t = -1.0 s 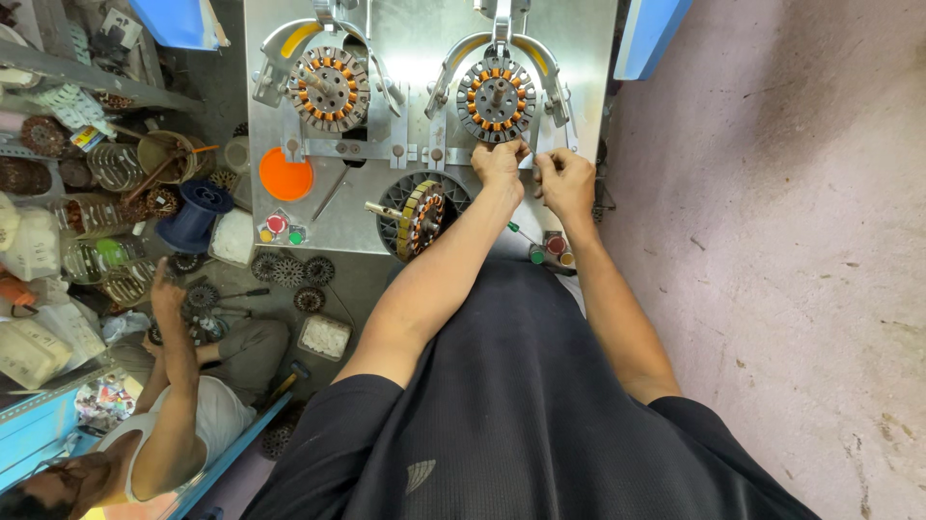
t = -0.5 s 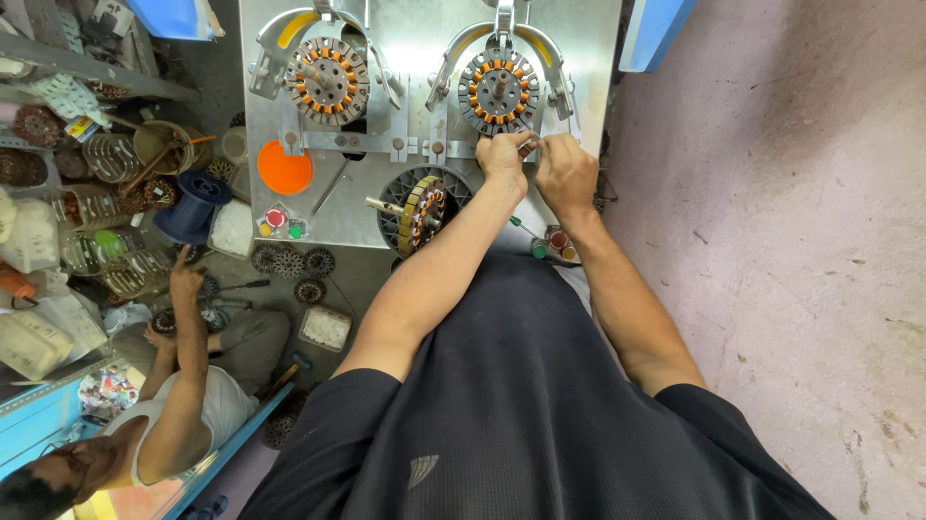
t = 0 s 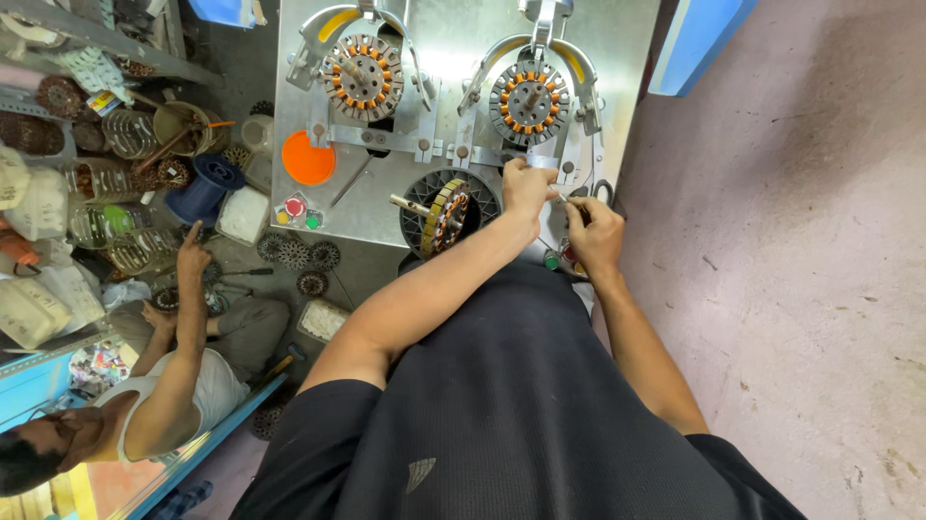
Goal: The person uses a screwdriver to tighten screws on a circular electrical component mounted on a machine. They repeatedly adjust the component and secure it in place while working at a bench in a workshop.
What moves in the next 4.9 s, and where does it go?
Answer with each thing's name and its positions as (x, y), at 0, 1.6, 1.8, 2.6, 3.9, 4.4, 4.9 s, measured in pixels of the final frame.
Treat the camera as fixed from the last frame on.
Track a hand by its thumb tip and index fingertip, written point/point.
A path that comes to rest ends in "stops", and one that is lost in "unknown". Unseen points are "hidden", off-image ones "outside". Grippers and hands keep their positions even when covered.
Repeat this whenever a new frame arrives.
round stator with copper windings and steel shaft: (528, 101) (528, 101) (549, 99) (495, 97) (536, 65) (491, 167) (100, 177)
small metal hex key: (564, 199) hidden hidden (528, 212) (528, 212) hidden hidden
left hand: (549, 175)/(530, 161) (373, 269)/(393, 251) (442, 235)/(461, 213) (517, 144)/(514, 136) (549, 147)/(564, 106) (468, 134)/(483, 123) (246, 187)/(268, 185)
right hand: (569, 204)/(572, 200) (622, 94)/(627, 91) (619, 95)/(624, 90) (526, 85)/(536, 89) (677, 75)/(668, 78) (670, 170)/(648, 167) (255, 162)/(262, 167)

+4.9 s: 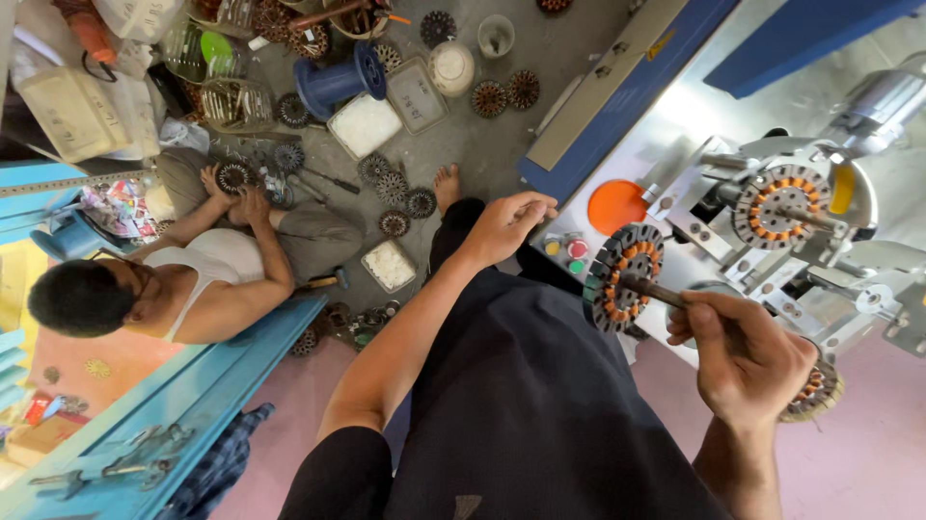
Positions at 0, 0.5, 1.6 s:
round stator with copper windings and steel shaft: (625, 277) (636, 267) (660, 246)
left hand: (546, 204)/(555, 204) (558, 240)/(562, 232) (512, 242)/(515, 235)
right hand: (710, 295)/(703, 295) (670, 288)/(670, 285) (675, 265)/(678, 260)

